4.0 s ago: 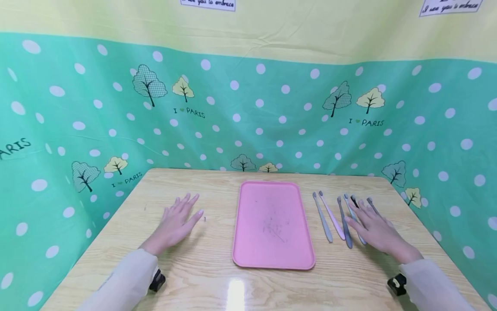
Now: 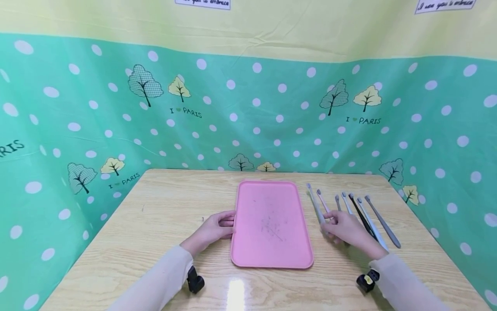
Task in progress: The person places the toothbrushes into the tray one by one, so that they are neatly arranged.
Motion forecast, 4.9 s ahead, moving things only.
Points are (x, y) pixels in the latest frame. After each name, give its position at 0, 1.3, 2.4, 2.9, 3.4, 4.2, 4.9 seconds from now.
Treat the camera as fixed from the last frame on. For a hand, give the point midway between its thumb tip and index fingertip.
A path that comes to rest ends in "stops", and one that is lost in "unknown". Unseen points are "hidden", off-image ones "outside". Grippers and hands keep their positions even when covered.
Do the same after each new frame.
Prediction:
light gray toothbrush: (317, 208) (287, 206) (257, 214) (245, 221) (242, 219) stops
right hand: (321, 223) (287, 221) (257, 231) (243, 237) (239, 232) (238, 228) (238, 226)

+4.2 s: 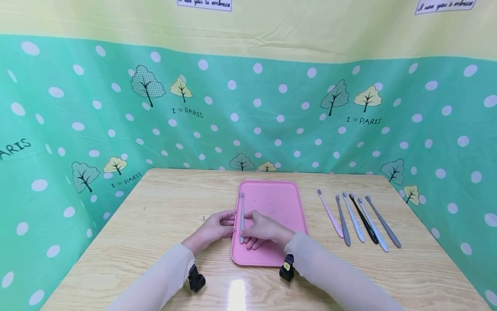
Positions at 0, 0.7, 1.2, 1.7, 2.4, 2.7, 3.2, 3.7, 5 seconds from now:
right hand: (238, 227) (238, 225) (240, 225) (248, 224) (264, 221) (276, 218) (293, 218) (312, 220) (334, 222)

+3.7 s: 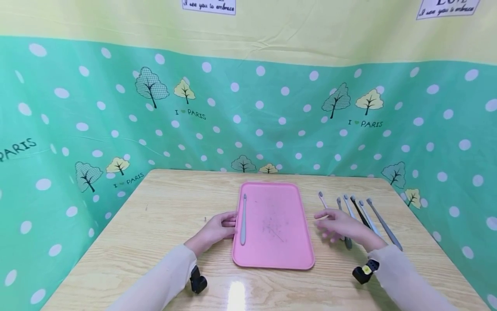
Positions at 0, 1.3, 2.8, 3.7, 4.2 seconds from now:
pink toothbrush: (328, 210) (332, 216) (328, 216) (319, 212) (309, 210)
right hand: (314, 222) (335, 224) (331, 230) (322, 225) (311, 222)

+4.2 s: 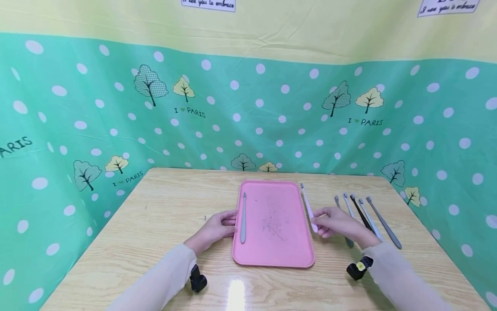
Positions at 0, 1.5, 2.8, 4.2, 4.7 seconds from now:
pink toothbrush: (309, 208) (265, 219) (252, 219) stops
right hand: (311, 220) (265, 234) (250, 234) (249, 227) (249, 226)

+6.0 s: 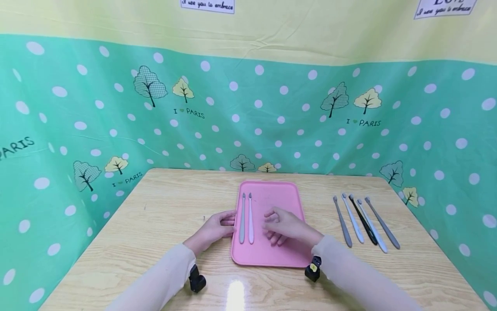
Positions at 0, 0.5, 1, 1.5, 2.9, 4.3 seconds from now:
right hand: (261, 223) (284, 218) (306, 216) (325, 222) (345, 231) (337, 232)

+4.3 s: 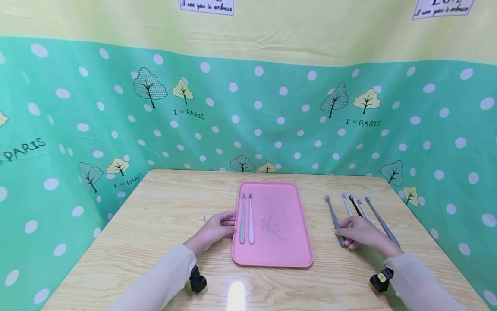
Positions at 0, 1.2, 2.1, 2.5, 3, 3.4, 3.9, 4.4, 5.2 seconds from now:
dark gray toothbrush: (335, 221) (299, 215) (269, 221) (262, 221) stops
right hand: (337, 232) (298, 223) (266, 231) (259, 232) (255, 232) stops

